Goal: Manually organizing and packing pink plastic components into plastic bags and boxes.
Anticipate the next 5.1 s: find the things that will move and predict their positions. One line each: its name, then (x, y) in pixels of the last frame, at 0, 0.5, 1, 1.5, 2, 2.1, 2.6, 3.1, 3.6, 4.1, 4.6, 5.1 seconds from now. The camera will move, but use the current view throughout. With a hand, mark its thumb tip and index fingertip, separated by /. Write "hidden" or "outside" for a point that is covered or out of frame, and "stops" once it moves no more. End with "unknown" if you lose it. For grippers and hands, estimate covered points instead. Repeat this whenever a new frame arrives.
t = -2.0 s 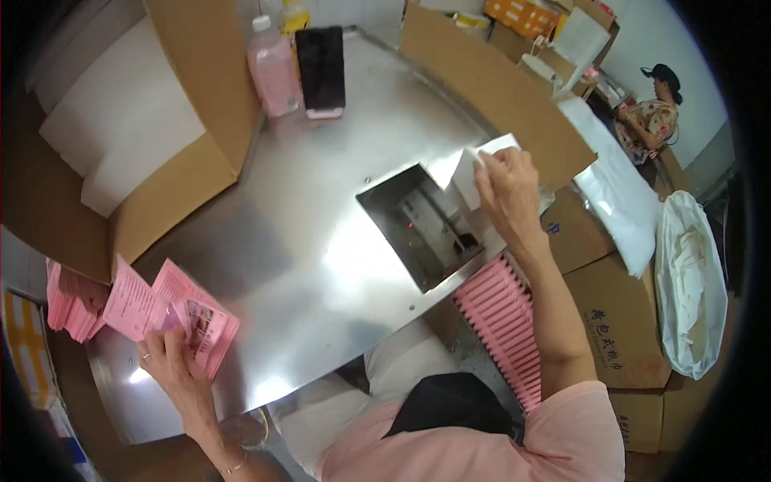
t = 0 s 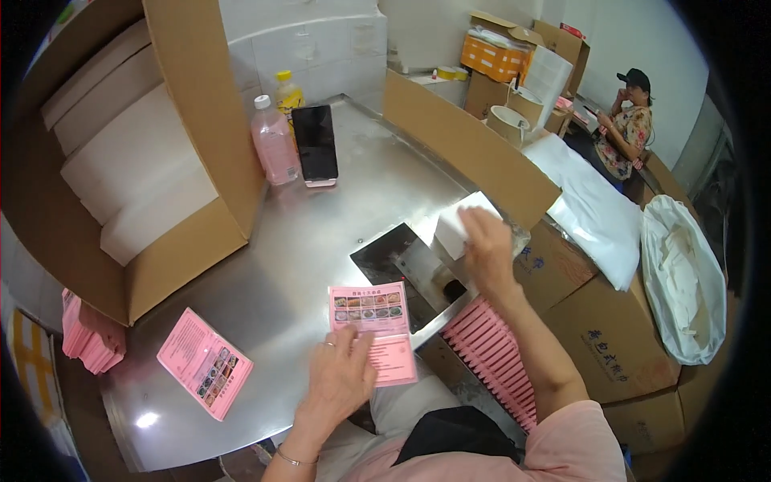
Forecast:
pink printed tissue wrapper: (372, 333) (387, 286) (430, 274) hidden hidden hidden hidden hidden hidden hidden hidden hidden
pink printed tissue wrapper: (205, 363) (205, 363) (208, 352) (345, 319) (343, 333) (348, 320) (369, 334) (391, 285) (402, 287) (402, 287) hidden hidden
pink printed tissue wrapper: hidden hidden hidden (204, 365) (204, 365) (204, 365) (204, 365) (204, 365) (204, 365) (289, 338) (367, 307) (328, 328)
thin wad of folded white tissues: hidden hidden (470, 215) (351, 360) (339, 328) (344, 327) hidden hidden hidden hidden hidden hidden
thin wad of folded white tissues: hidden hidden hidden hidden hidden hidden hidden hidden hidden (469, 221) (375, 294) hidden
left hand: (370, 358)/(361, 332) (342, 378)/(336, 332) (220, 382)/(214, 370) (361, 372)/(344, 327) (361, 359)/(338, 330) (364, 353)/(340, 325) (368, 364)/(360, 337) (342, 378)/(336, 343) (224, 389)/(210, 373) (314, 364)/(310, 356) (369, 347)/(344, 307) (335, 353)/(314, 324)
right hand: (460, 248)/(454, 227) (390, 287)/(386, 277) (457, 226)/(462, 221) (386, 350)/(364, 343) (421, 282)/(413, 263) (456, 233)/(460, 224) (440, 272)/(430, 253) (390, 287)/(389, 282) (438, 264)/(433, 250) (469, 230)/(470, 218) (349, 342)/(341, 324) (437, 241)/(441, 241)

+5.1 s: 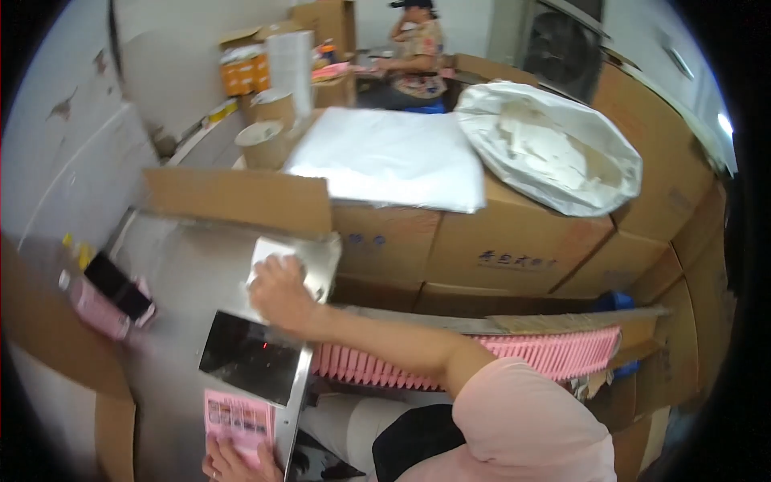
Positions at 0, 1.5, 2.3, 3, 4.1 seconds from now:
pink printed tissue wrapper: (239, 431) (280, 335) hidden hidden hidden
pink printed tissue wrapper: hidden outside (238, 426) (249, 414) (296, 335)
pink printed tissue wrapper: hidden hidden outside outside (225, 450)
thin wad of folded white tissues: hidden (272, 273) (243, 431) hidden hidden
thin wad of folded white tissues: hidden hidden (273, 269) (278, 448) hidden
left hand: (259, 448)/(224, 436) outside/(222, 478) (272, 434)/(230, 431) (278, 450)/(235, 427) (253, 463)/(245, 456)
right hand: (263, 299)/(267, 296) (287, 276)/(276, 268) (274, 302)/(268, 285) (291, 447)/(265, 445) (290, 278)/(278, 269)

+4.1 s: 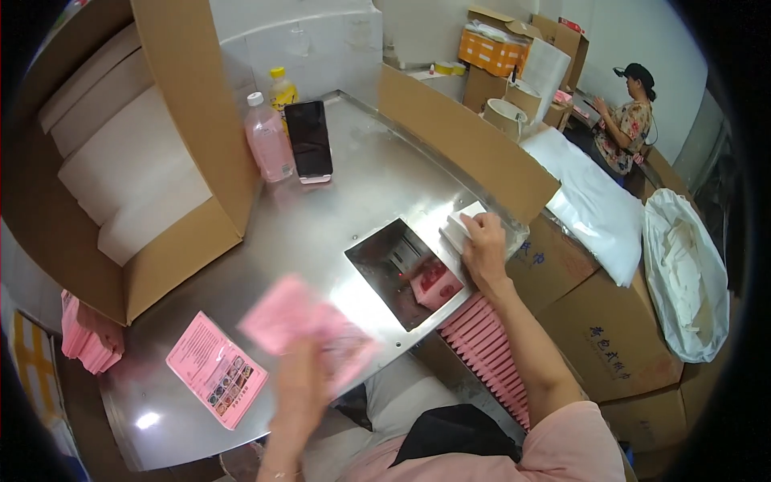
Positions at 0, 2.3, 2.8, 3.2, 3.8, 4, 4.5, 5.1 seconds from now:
stack of white tissues: hidden (172, 109) (172, 109) (172, 109) (177, 105) (175, 104) (165, 105) (350, 186)
stack of white tissues: hidden (145, 132) (145, 132) (145, 132) (147, 129) (146, 128) (133, 131) (308, 216)
stack of white tissues: hidden (117, 154) (117, 154) (117, 154) (118, 153) (117, 152) (96, 162) (262, 243)
stack of white tissues: hidden (91, 177) (91, 177) (91, 177) (93, 175) (91, 174) (64, 198) (218, 274)
left hand: (318, 361)/(317, 351) (244, 360)/(232, 331) (123, 222)/(88, 204) (96, 169)/(63, 176) (99, 165)/(71, 158) (100, 165)/(78, 152) (74, 191)/(40, 182) (235, 284)/(189, 260)
right hand: (464, 236)/(461, 223) (332, 245)/(328, 235) (147, 158)/(175, 109) (147, 117)/(175, 79) (154, 116)/(172, 79) (151, 117)/(170, 80) (152, 128)/(178, 89) (340, 213)/(356, 170)

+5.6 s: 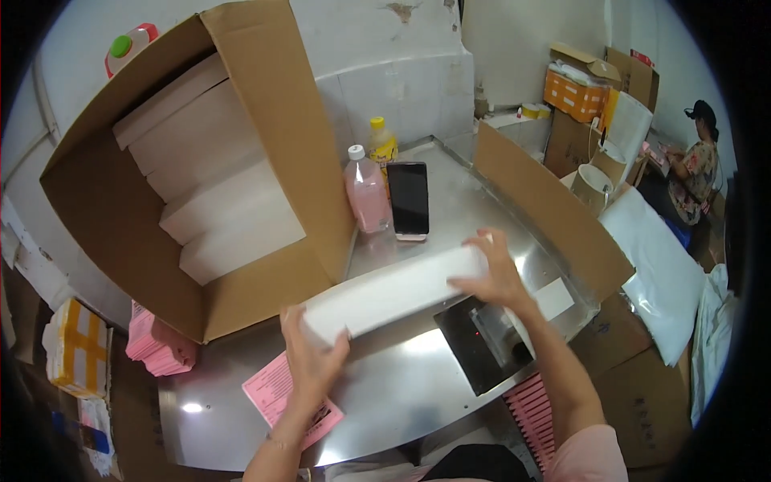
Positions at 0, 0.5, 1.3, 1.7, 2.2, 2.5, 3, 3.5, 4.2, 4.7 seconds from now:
stack of white tissues: (467, 270) (466, 256) (532, 233) (532, 233) (532, 233) (537, 230) (553, 266) (540, 278) stops
stack of white tissues: (423, 286) (420, 277) (435, 254) (501, 233) (501, 233) (501, 233) (517, 252) (527, 247) stops
stack of white tissues: (376, 302) (369, 301) (386, 289) (390, 288) (464, 227) (467, 238) (489, 237) (513, 223) stops
stack of white tissues: (328, 319) (311, 323) (327, 315) (334, 309) (358, 312) (382, 276) (450, 234) (478, 199) (487, 204) (487, 204)
thin wad of folded white tissues: hidden hidden hidden hidden hidden hidden hidden (549, 325) (552, 258) (547, 253)
left hand: (336, 333)/(300, 306) (335, 361)/(303, 323) (322, 320)/(299, 288) (345, 297)/(309, 285) (368, 332)/(320, 283) (386, 281)/(386, 274) (437, 238)/(433, 237) (457, 206)/(433, 197) (304, 403)/(281, 380) (292, 400)/(287, 397)
right hand: (452, 283)/(464, 247) (466, 285)/(478, 257) (438, 289)/(444, 259) (406, 313)/(407, 269) (456, 275)/(445, 252) (532, 230)/(540, 215) (577, 281)/(556, 270) (529, 339)/(542, 318) (554, 266)/(552, 255) (534, 270)/(538, 267)

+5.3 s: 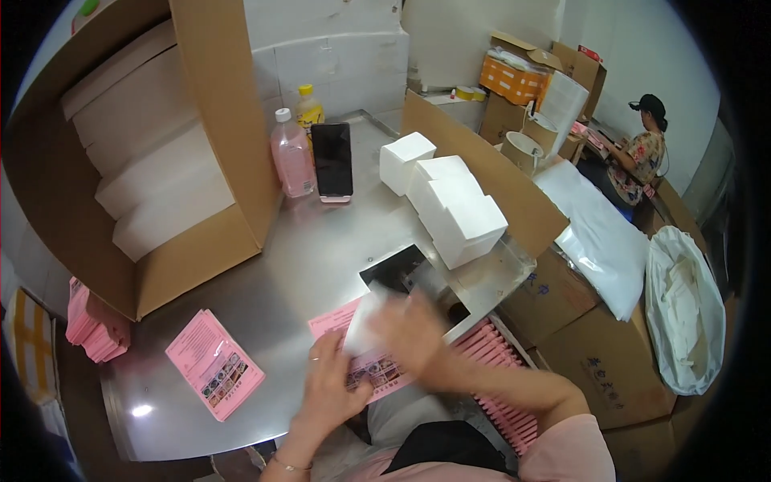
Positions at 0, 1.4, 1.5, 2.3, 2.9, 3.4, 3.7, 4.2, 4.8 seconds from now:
pink printed tissue wrapper: (361, 349) (372, 340) (377, 340) (405, 308) (405, 308) hidden hidden hidden hidden
pink printed tissue wrapper: (214, 365) (214, 365) (214, 365) (214, 365) (340, 343) (359, 320) (353, 335) (379, 344) (404, 305)
thin wad of folded white tissues: hidden hidden hidden hidden (472, 220) (399, 297) (349, 342) hidden hidden
left hand: (368, 377)/(354, 346) (377, 363)/(364, 340) (377, 365)/(366, 341) (274, 394)/(273, 381) (346, 372)/(346, 360) (381, 366)/(351, 324) (368, 363)/(346, 333) (377, 375)/(367, 347) (333, 392)/(331, 362)
right hand: (388, 344)/(376, 323) (476, 229)/(473, 216) (475, 232)/(473, 216) (428, 285)/(430, 275) (474, 229)/(478, 216) (363, 357)/(355, 339) (459, 243)/(464, 223) (459, 262)/(454, 241) (417, 308)/(414, 304)

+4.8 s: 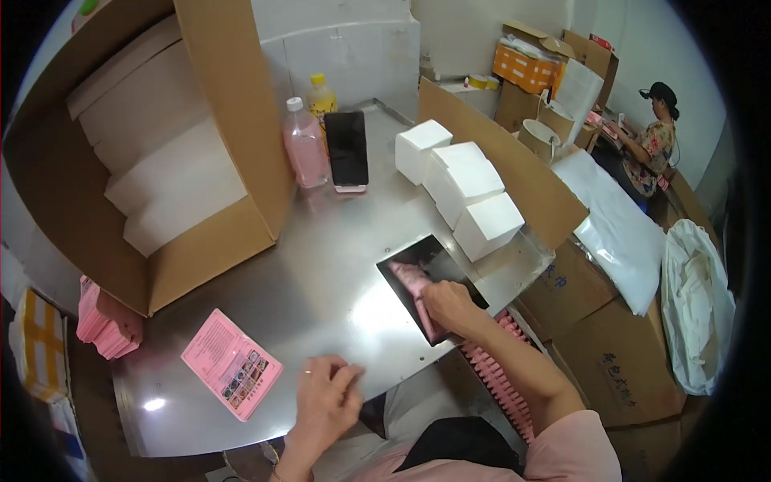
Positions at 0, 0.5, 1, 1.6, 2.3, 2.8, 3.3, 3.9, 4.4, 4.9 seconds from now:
pink printed tissue wrapper: (417, 298) (452, 288) hidden hidden hidden hidden hidden hidden hidden hidden
pink printed tissue wrapper: (231, 364) (234, 350) (373, 327) (352, 339) (375, 336) (417, 291) (453, 294) hidden hidden hidden
pink printed tissue wrapper: hidden hidden (238, 361) (238, 361) (238, 361) (238, 361) (271, 341) (355, 334) (374, 330) (390, 339)
thin wad of folded white tissues: hidden hidden hidden (486, 215) (377, 378) hidden hidden hidden hidden hidden
thin wad of folded white tissues: hidden hidden hidden hidden hidden hidden (478, 226) (354, 328) hidden hidden
thin wad of folded white tissues: hidden hidden hidden hidden hidden hidden hidden hidden (487, 223) (447, 256)
left hand: (346, 387)/(345, 357) (254, 376)/(248, 367) (390, 371)/(368, 324) (357, 361)/(334, 329) (363, 371)/(358, 329) (316, 389)/(321, 372) (287, 366)/(284, 356) (387, 366)/(363, 326) (386, 362)/(356, 340) (387, 366)/(378, 336)
right hand: (430, 301)/(427, 297) (480, 231)/(481, 220) (388, 361)/(381, 344) (452, 235)/(458, 233) (380, 387)/(367, 369) (425, 297)/(428, 292) (486, 235)/(485, 222) (386, 346)/(376, 326) (479, 237)/(481, 232) (461, 283)/(452, 261)

